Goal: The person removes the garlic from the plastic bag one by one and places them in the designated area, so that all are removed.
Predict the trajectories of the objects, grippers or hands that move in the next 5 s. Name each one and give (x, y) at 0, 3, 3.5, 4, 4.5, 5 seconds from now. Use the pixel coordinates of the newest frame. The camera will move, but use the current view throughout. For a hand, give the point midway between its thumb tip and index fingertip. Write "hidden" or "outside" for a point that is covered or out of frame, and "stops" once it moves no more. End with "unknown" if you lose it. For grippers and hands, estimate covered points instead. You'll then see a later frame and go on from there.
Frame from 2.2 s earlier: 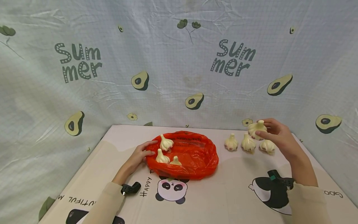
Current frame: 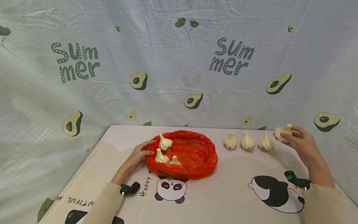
white garlic bulb: (283, 134) (285, 145) stops
right hand: (281, 131) (290, 138) (288, 129) (275, 123) (260, 122) (241, 124)

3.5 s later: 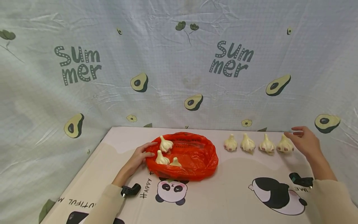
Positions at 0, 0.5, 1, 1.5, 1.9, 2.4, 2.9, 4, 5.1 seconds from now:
right hand: (289, 130) (275, 124) (260, 123) (241, 125) (229, 126) (213, 131) (195, 135) (174, 149) (172, 160)

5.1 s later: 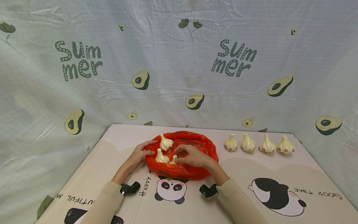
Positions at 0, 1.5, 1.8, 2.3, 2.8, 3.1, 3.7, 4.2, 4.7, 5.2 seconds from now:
white garlic bulb: (174, 161) (179, 158) (179, 158) (181, 158) (181, 156) (182, 153) (184, 149) (188, 144) (193, 138) (198, 136)
right hand: (172, 158) (174, 153) (175, 153) (174, 154) (175, 154) (176, 152) (178, 150) (181, 144) (187, 138) (192, 136)

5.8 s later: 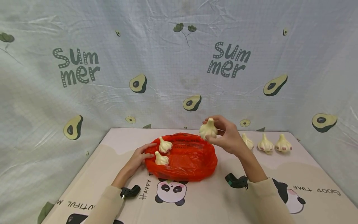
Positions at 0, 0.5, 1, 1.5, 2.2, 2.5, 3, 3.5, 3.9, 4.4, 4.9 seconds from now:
white garlic bulb: (208, 130) (222, 133) (233, 137) (235, 146) (234, 154) (233, 155) (233, 157) stops
right hand: (203, 130) (217, 133) (229, 136) (230, 145) (229, 153) (228, 154) (228, 157) (228, 158) (228, 158) (228, 156) (228, 153)

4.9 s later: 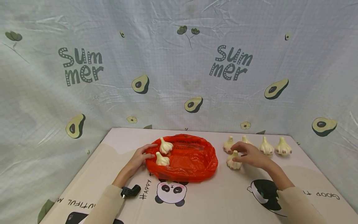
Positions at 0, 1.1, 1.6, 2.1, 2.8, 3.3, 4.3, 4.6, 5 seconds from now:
white garlic bulb: (162, 161) (162, 161) (162, 161) (162, 161) (162, 161) (162, 160) (166, 158) (169, 156) (175, 153)
right hand: (229, 155) (206, 139) (190, 140) (175, 146) (161, 154) (158, 159) (161, 154) (164, 153) (170, 151)

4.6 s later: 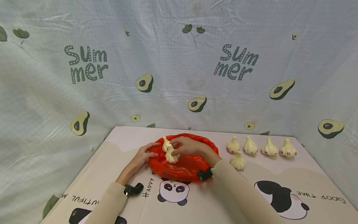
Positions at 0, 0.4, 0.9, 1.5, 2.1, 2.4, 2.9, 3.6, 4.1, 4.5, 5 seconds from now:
white garlic bulb: (172, 156) (178, 152) (186, 150) (197, 149) (207, 151) (212, 152) (219, 153) (227, 149) (236, 147) (242, 146) (250, 145)
right hand: (168, 152) (173, 150) (183, 147) (194, 146) (205, 149) (209, 150) (218, 150) (225, 147) (235, 145) (240, 143) (249, 142)

